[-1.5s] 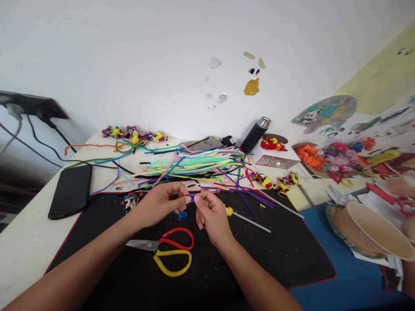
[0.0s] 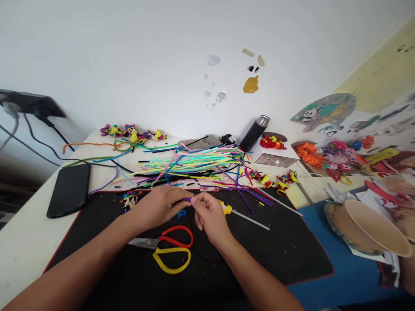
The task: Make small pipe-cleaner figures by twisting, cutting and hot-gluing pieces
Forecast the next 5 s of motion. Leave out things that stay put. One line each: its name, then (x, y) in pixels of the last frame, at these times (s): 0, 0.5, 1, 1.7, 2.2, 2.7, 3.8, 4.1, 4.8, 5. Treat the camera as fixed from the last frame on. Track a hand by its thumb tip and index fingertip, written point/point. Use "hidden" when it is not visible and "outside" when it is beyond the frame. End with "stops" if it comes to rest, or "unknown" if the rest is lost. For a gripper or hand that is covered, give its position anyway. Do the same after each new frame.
small blue pipe-cleaner coil: (182, 213) (182, 213) (182, 213) (182, 213) (182, 213) (182, 213) (180, 207) (176, 205) (189, 205) (190, 205)
left hand: (188, 202)/(195, 201) (189, 202)/(195, 200) (188, 201)/(196, 199) (186, 196)/(191, 194) (192, 198)/(194, 197) (182, 195)/(184, 197) (181, 209)/(182, 210) (177, 206)/(175, 207) (192, 202)/(188, 206) (193, 203)/(188, 207)
right hand: (190, 196)/(192, 206) (191, 197)/(193, 206) (191, 195)/(193, 204) (194, 196)/(192, 203) (213, 202)/(209, 209) (215, 203)/(211, 211) (182, 204)/(184, 208) (175, 204)/(179, 208) (215, 189)/(215, 193) (228, 188)/(227, 189)

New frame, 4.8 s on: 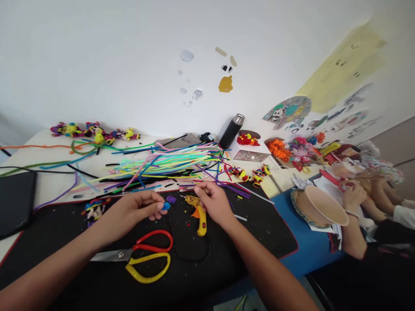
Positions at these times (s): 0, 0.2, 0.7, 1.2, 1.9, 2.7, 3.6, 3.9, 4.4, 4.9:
small blue pipe-cleaner coil: (165, 207) (167, 207) (170, 210) (167, 202) (184, 206) (104, 167) (146, 209) (143, 207) (153, 194) (140, 187)
long purple pipe cleaner: hidden hidden hidden (218, 174) (188, 211) (113, 240) (137, 257) (136, 254) (145, 225) (139, 221)
yellow hot glue gun: (199, 211) (199, 211) (199, 211) (199, 211) (199, 211) (200, 212) (199, 210) (182, 201) (179, 171) (184, 175)
left hand: (169, 204)/(165, 209) (169, 205)/(165, 210) (171, 207)/(168, 212) (168, 200)/(165, 204) (185, 204)/(184, 207) (110, 160)/(103, 171) (145, 204)/(146, 207) (142, 203)/(147, 206) (152, 187)/(153, 192) (140, 180)/(140, 187)
right hand: (194, 188)/(195, 192) (208, 186)/(207, 187) (211, 177)/(210, 176) (216, 180)/(215, 182) (183, 207)/(188, 212) (199, 223)/(199, 228) (200, 212)/(205, 221) (189, 205)/(188, 212) (175, 173)/(168, 179) (185, 181)/(172, 192)

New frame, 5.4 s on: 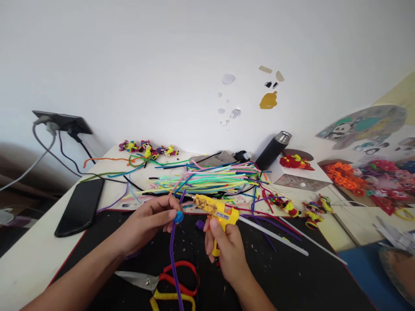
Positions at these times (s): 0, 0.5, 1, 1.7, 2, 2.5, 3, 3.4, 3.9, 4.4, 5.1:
right hand: (211, 217)/(201, 233) (212, 217)/(204, 236) (210, 217)/(205, 241) (210, 218)/(208, 252) stops

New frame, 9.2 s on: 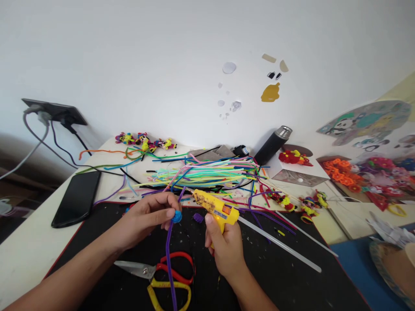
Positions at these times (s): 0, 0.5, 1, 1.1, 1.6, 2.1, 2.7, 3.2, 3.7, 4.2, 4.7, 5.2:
small blue pipe-cleaner coil: (176, 217) (177, 217) (177, 217) (177, 217) (175, 216) (175, 215) (175, 215) (175, 214) (175, 212) (159, 205) (160, 214) (168, 226)
long purple pipe cleaner: (167, 251) (168, 251) (167, 251) (167, 251) (167, 251) (166, 250) (166, 250) (167, 249) (167, 248) (153, 250) (149, 271) (153, 287)
yellow hot glue gun: (220, 212) (220, 212) (221, 212) (221, 212) (219, 213) (218, 214) (217, 215) (215, 216) (215, 215) (219, 210) (216, 239) (215, 248)
left hand: (177, 210)/(174, 216) (178, 211)/(175, 216) (177, 211)/(175, 217) (176, 211)/(174, 217) (176, 210)/(173, 215) (175, 210)/(173, 215) (174, 209)/(172, 215) (175, 208)/(173, 214) (175, 208)/(174, 213) (158, 200)/(160, 204) (158, 210)/(163, 209) (168, 220)/(171, 219)
right hand: (206, 214)/(207, 244) (206, 215)/(207, 246) (207, 215)/(208, 246) (206, 215)/(207, 246) (205, 216)/(207, 248) (205, 217)/(206, 248) (202, 219)/(205, 250) (201, 219)/(204, 250) (201, 220)/(204, 249) (206, 208)/(202, 229) (219, 231)/(205, 243) (217, 229)/(202, 246)

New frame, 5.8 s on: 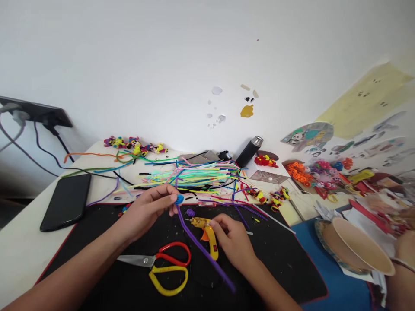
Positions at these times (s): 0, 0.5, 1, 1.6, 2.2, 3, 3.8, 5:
small blue pipe-cleaner coil: (179, 200) (182, 200) (184, 203) (186, 205) (175, 191) (178, 192) (178, 193) (180, 199)
long purple pipe cleaner: (195, 239) (193, 235) (197, 236) (196, 237) (196, 238) (197, 242) (198, 245) (199, 251)
yellow hot glue gun: (209, 230) (210, 240) (212, 253) stops
left hand: (180, 196)/(179, 200) (184, 196)/(180, 202) (186, 198)/(184, 204) (185, 201)/(186, 205) (179, 187)/(175, 191) (181, 191)/(179, 190) (181, 191)/(179, 194) (183, 193)/(178, 200)
right hand: (210, 220)/(209, 230) (179, 211)/(180, 214) (185, 201)/(183, 211) (185, 198)/(184, 208) (189, 207)/(185, 219) (190, 211)/(187, 222) (189, 212)/(188, 224) (183, 202)/(181, 212)

